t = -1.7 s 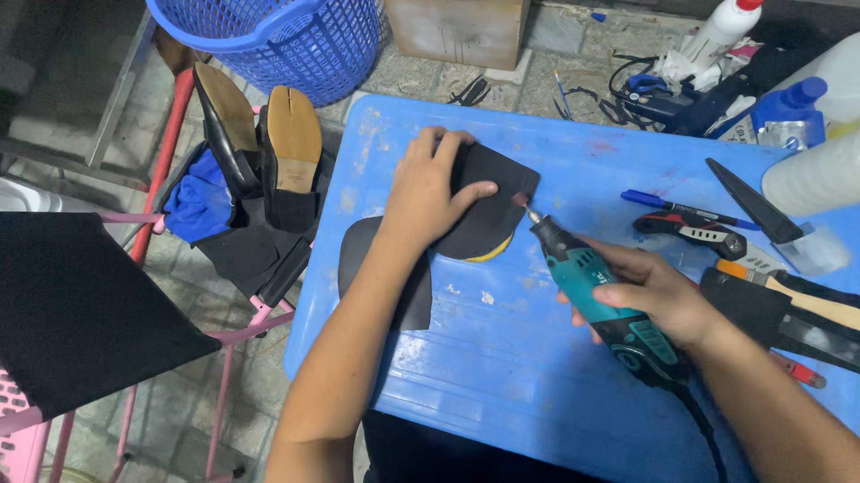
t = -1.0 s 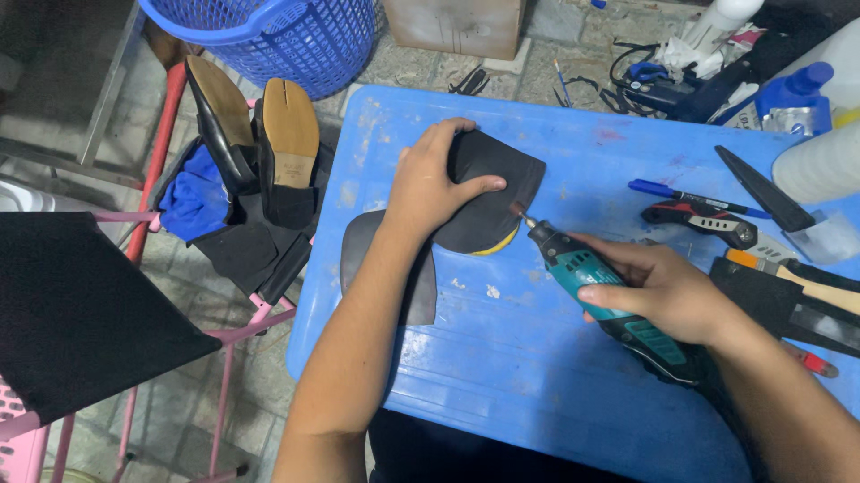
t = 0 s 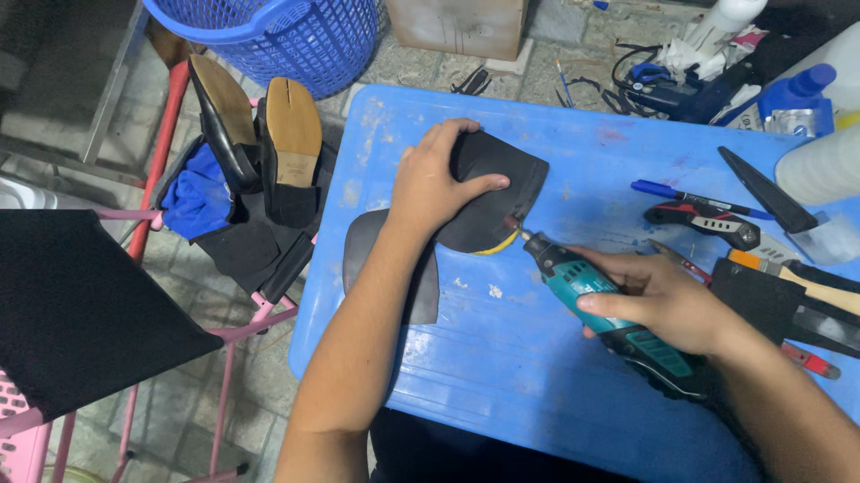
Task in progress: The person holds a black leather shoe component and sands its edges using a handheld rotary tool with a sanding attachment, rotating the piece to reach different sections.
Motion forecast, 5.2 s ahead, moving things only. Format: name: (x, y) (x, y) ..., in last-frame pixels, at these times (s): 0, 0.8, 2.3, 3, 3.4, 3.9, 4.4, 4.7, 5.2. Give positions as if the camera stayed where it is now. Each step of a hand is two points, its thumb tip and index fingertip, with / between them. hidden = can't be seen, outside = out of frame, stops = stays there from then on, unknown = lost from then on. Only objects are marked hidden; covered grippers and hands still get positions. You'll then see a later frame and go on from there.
teal and black rotary tool: (609, 313) (600, 325) (593, 330) (622, 307) (616, 307) (609, 317) (625, 286) (625, 285) (600, 322)
left hand: (506, 184)/(474, 129) (504, 176)/(469, 127) (506, 172)/(467, 127) (504, 172)/(472, 126) (505, 173)/(472, 126) (501, 175)/(474, 130) (499, 193)/(481, 133) (495, 172)/(471, 148) (490, 167)/(467, 151)
right hand: (581, 305)/(557, 259) (575, 314)/(548, 268) (567, 319)/(538, 271) (596, 293)/(576, 250) (592, 290)/(575, 253) (587, 305)/(557, 256) (610, 269)/(589, 228) (607, 266)/(585, 228) (577, 305)/(548, 266)

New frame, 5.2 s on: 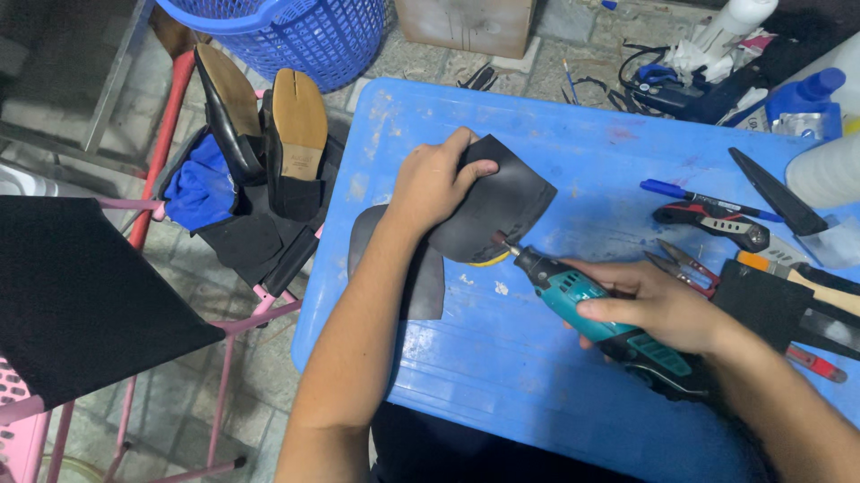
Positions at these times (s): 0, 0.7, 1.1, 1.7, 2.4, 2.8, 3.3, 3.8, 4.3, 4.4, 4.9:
black leather shoe piece: (490, 200) (490, 199) (492, 197) (484, 217) (484, 217) (493, 205) (504, 197) stops
teal and black rotary tool: (606, 322) (620, 302) (614, 305) (627, 295) (614, 319) (622, 300) (623, 303) (617, 320) (607, 325) (611, 317) (600, 331)
left hand: (497, 166)/(474, 150) (495, 158)/(471, 146) (492, 156)/(469, 143) (493, 193)/(476, 168) (488, 197)/(472, 164) (489, 177)/(472, 147) (497, 161)/(478, 141) (497, 160)/(477, 142) (501, 163)/(480, 147) stops
right hand: (583, 305)/(553, 265) (595, 288)/(575, 246) (593, 296)/(572, 250) (616, 284)/(592, 232) (589, 305)/(559, 258) (610, 290)/(583, 240) (604, 289)/(577, 244) (596, 305)/(559, 260) (590, 309)/(554, 268) (596, 302)/(562, 262) (582, 314)/(550, 276)

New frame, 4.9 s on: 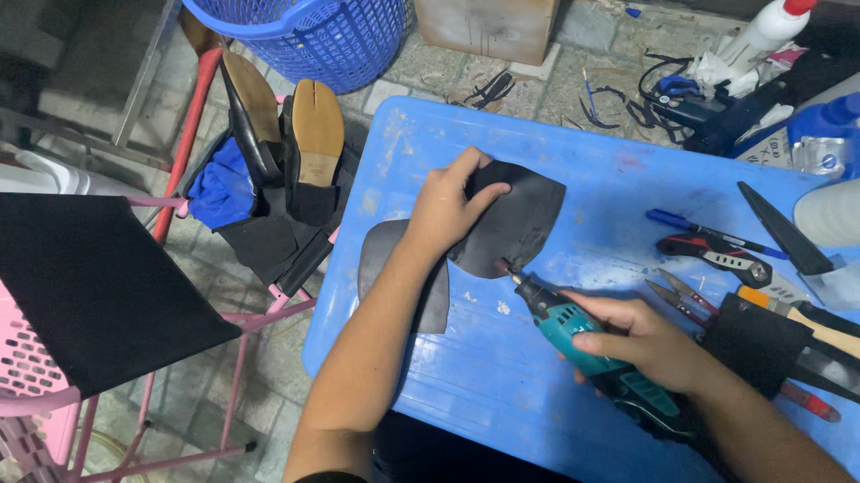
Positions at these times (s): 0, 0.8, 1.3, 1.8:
right hand: (578, 340)/(549, 298) (582, 341)/(559, 288) (582, 341)/(561, 285) (577, 347)/(554, 289)

